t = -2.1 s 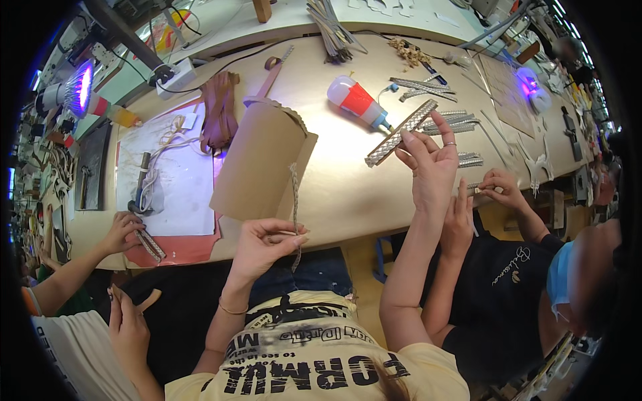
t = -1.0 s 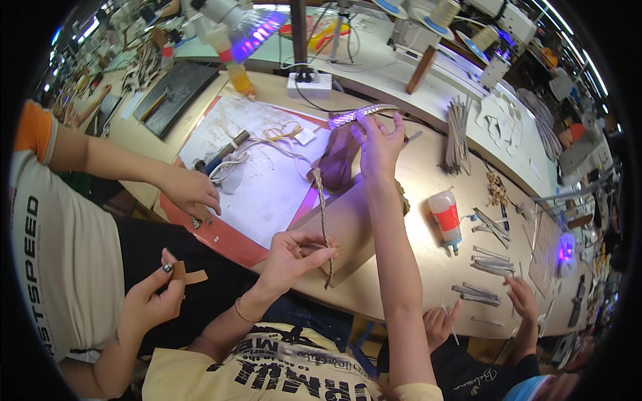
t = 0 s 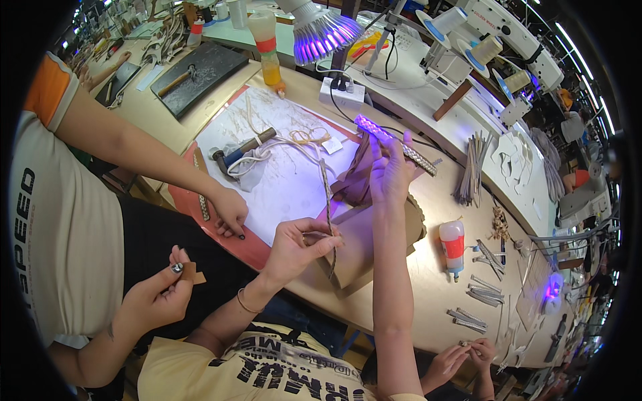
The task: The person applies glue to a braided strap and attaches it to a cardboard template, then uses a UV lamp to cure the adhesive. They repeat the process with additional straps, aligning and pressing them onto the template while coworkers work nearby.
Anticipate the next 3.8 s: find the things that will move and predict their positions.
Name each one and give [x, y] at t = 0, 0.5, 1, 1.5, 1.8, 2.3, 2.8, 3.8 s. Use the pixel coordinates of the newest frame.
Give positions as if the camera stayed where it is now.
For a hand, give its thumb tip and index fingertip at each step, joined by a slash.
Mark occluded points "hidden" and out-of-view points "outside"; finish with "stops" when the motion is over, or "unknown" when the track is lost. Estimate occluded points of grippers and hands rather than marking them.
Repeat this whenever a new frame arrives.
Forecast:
braided metallic strap with brown backing: [396, 143] [377, 132] [405, 164] [455, 293] [430, 338] [430, 347] [450, 319] [451, 340]
braided silver strap: [329, 216] [364, 175] [414, 201] [461, 325] [437, 346] [433, 353] [430, 330] [296, 213]
left hand: [333, 242]/[335, 231] [351, 185]/[353, 171] [381, 206]/[386, 188] [420, 311]/[429, 303] [407, 333]/[413, 326] [399, 339]/[405, 334] [373, 320]/[381, 311] [284, 215]/[277, 204]
right hand: [387, 138]/[404, 132] [385, 134]/[389, 131] [407, 170]/[413, 158] [445, 295]/[454, 279] [421, 323]/[427, 323] [420, 338]/[420, 335] [447, 304]/[445, 294] [350, 271]/[349, 257]

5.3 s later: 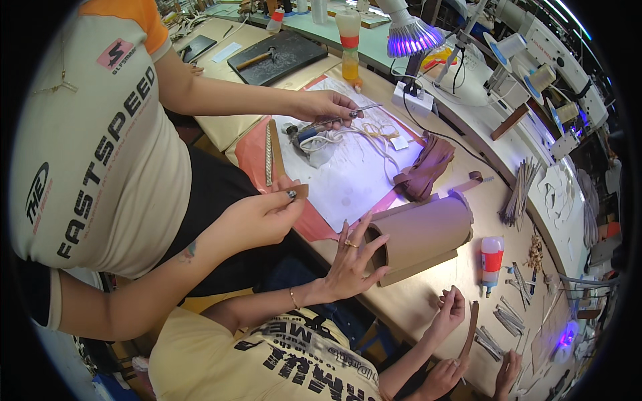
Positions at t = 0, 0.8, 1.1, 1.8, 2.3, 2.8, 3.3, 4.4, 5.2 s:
left hand: [387, 270]/[385, 232] [375, 280]/[363, 234] [370, 275]/[362, 238] [375, 273]/[373, 244] [376, 273]/[375, 245] stops

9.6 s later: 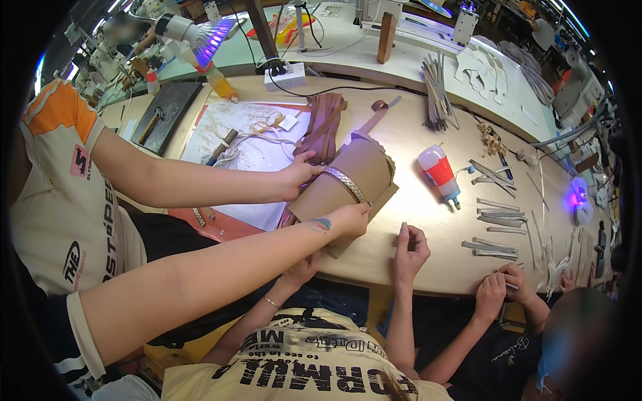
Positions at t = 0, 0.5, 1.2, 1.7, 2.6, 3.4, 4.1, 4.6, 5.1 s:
braided silver strap: [344, 179] [344, 179] [344, 179] [344, 179] [242, 169] [225, 130] [212, 127] [236, 103] [242, 99]
left hand: [319, 245]/[315, 231] [318, 245]/[313, 229] [317, 246]/[313, 232] [309, 238]/[309, 223] [278, 237]/[274, 227] [291, 235]/[291, 225] [302, 240]/[299, 228] stops
right hand: [405, 226]/[402, 229] [405, 226]/[402, 229] [405, 226]/[402, 229] [395, 218]/[398, 213] [257, 182]/[249, 153] [232, 117]/[271, 59] [219, 99]/[261, 65] [242, 78]/[280, 49] [250, 80]/[284, 51]

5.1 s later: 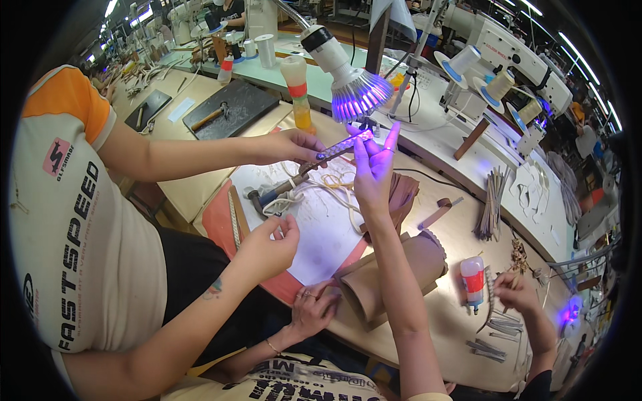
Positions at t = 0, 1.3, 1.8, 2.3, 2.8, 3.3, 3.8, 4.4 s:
braided silver strap: [335, 151] [341, 157] [340, 159] [339, 161] [340, 163] [339, 164] [344, 168] [322, 166]
left hand: [332, 304]/[335, 295] [335, 287]/[337, 276] [335, 286]/[338, 276] [341, 295]/[343, 286] outside outside [354, 393]/[337, 382] [346, 322]/[346, 306]
right hand: [358, 140]/[397, 124] [375, 149]/[365, 143] [376, 153]/[382, 121] [374, 157]/[382, 122] [374, 160]/[384, 127] [372, 160]/[384, 129] [370, 162]/[383, 131] [410, 200]/[418, 180]

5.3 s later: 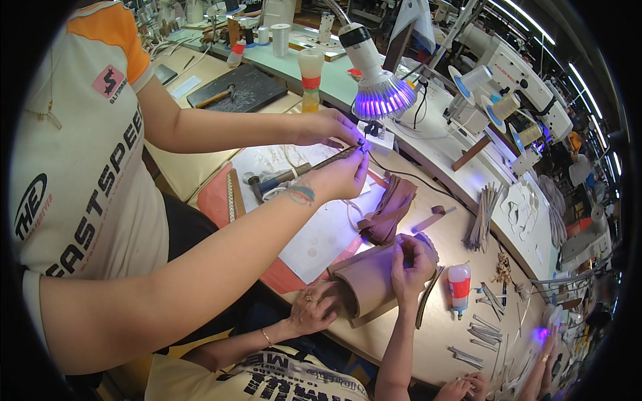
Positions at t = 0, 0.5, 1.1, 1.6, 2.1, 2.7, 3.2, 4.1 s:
braided metallic strap with brown backing: [426, 294] [426, 294] [426, 294] [426, 294] [426, 294] [426, 292] [431, 293] [442, 270]
left hand: [334, 310]/[336, 297] [335, 310]/[337, 298] [334, 310]/[334, 298] [332, 307]/[331, 294] [329, 304]/[329, 292] stops
right hand: [399, 244]/[403, 236] [400, 244]/[404, 236] [405, 246]/[408, 240] [401, 311]/[404, 307] [393, 314]/[396, 309] [413, 311]/[426, 309] [419, 323]/[418, 318] [434, 298]/[433, 292]

